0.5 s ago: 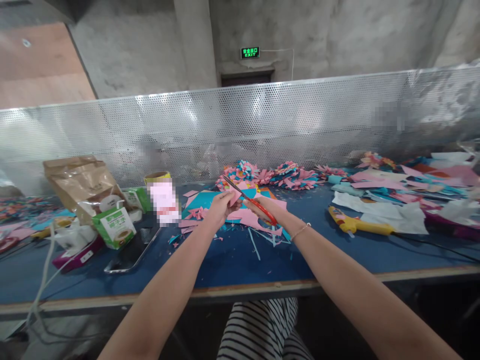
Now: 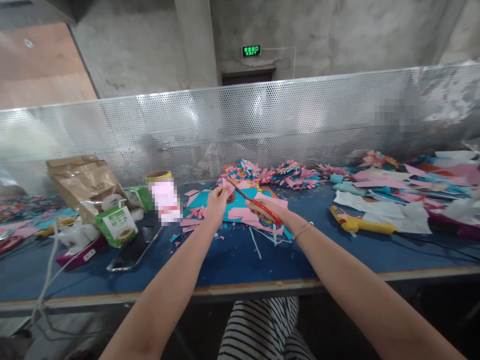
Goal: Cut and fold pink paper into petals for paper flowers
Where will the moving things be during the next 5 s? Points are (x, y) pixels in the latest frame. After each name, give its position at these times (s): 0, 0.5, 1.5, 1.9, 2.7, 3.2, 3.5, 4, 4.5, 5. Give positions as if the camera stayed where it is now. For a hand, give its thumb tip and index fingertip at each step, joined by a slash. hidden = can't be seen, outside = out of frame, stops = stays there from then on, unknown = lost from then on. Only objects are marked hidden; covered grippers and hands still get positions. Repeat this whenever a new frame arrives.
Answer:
red-handled scissors: (254, 202) (255, 202) (255, 202) (255, 203) (255, 202) (257, 201) (261, 209) (266, 218) stops
small pink paper piece: (227, 187) (227, 188) (228, 187) (231, 188) (231, 188) (234, 191) (236, 192) (244, 197) stops
left hand: (230, 186)/(232, 192) (230, 186)/(232, 192) (230, 186)/(232, 192) (234, 189)/(234, 195) (233, 187)/(234, 193) (237, 189)/(235, 195) (239, 192)/(237, 196) (245, 197)/(241, 197) (245, 200)/(245, 196) (243, 201)/(243, 192)
right hand: (245, 205)/(253, 211) (244, 204)/(253, 212) (245, 205)/(257, 213) (245, 202)/(257, 213) (244, 205)/(258, 213) (256, 206)/(263, 208) (262, 205)/(264, 204) (248, 200)/(251, 204) (248, 199)/(251, 201) (251, 201)/(249, 197)

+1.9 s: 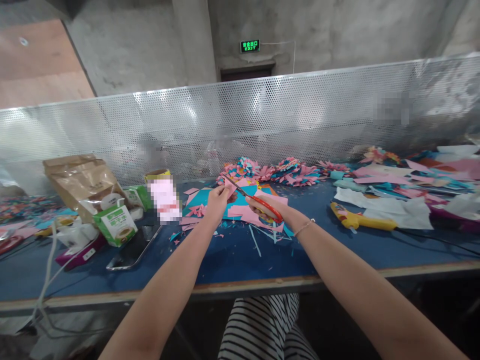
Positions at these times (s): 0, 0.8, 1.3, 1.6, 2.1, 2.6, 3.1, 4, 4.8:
red-handled scissors: (254, 200) (254, 200) (256, 199) (260, 207) (265, 216) stops
small pink paper piece: (229, 186) (230, 186) (233, 188) (235, 189) (243, 194) (243, 194) (243, 193) (244, 197) (244, 198)
left hand: (233, 186)/(233, 192) (232, 184)/(232, 190) (236, 186)/(234, 193) (238, 190)/(236, 194) (244, 195)/(240, 195) stops
right hand: (244, 199)/(256, 210) (243, 202)/(257, 210) (255, 203)/(262, 205) (261, 202)/(263, 202) (247, 197)/(250, 201) (247, 197)/(250, 198) (250, 198)/(248, 194) stops

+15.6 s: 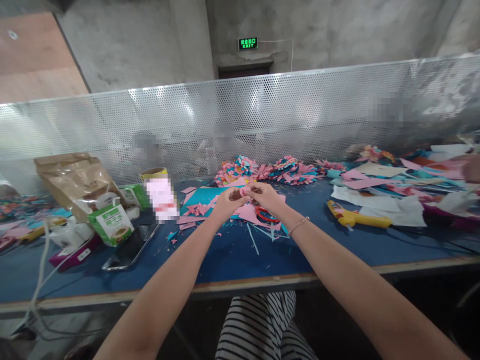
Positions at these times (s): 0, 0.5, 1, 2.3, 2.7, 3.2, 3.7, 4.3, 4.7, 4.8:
left hand: (249, 199)/(246, 195) (243, 196)/(240, 195) (240, 194)/(240, 193) (244, 192)/(244, 189) stops
right hand: (246, 191)/(244, 193) (248, 194)/(245, 188) (252, 193)/(246, 191) (252, 194)/(249, 183) (251, 193)/(247, 185) (250, 191)/(248, 183) (249, 190)/(247, 187) (248, 192)/(247, 185) (246, 193)/(247, 189) (247, 194)/(246, 190)

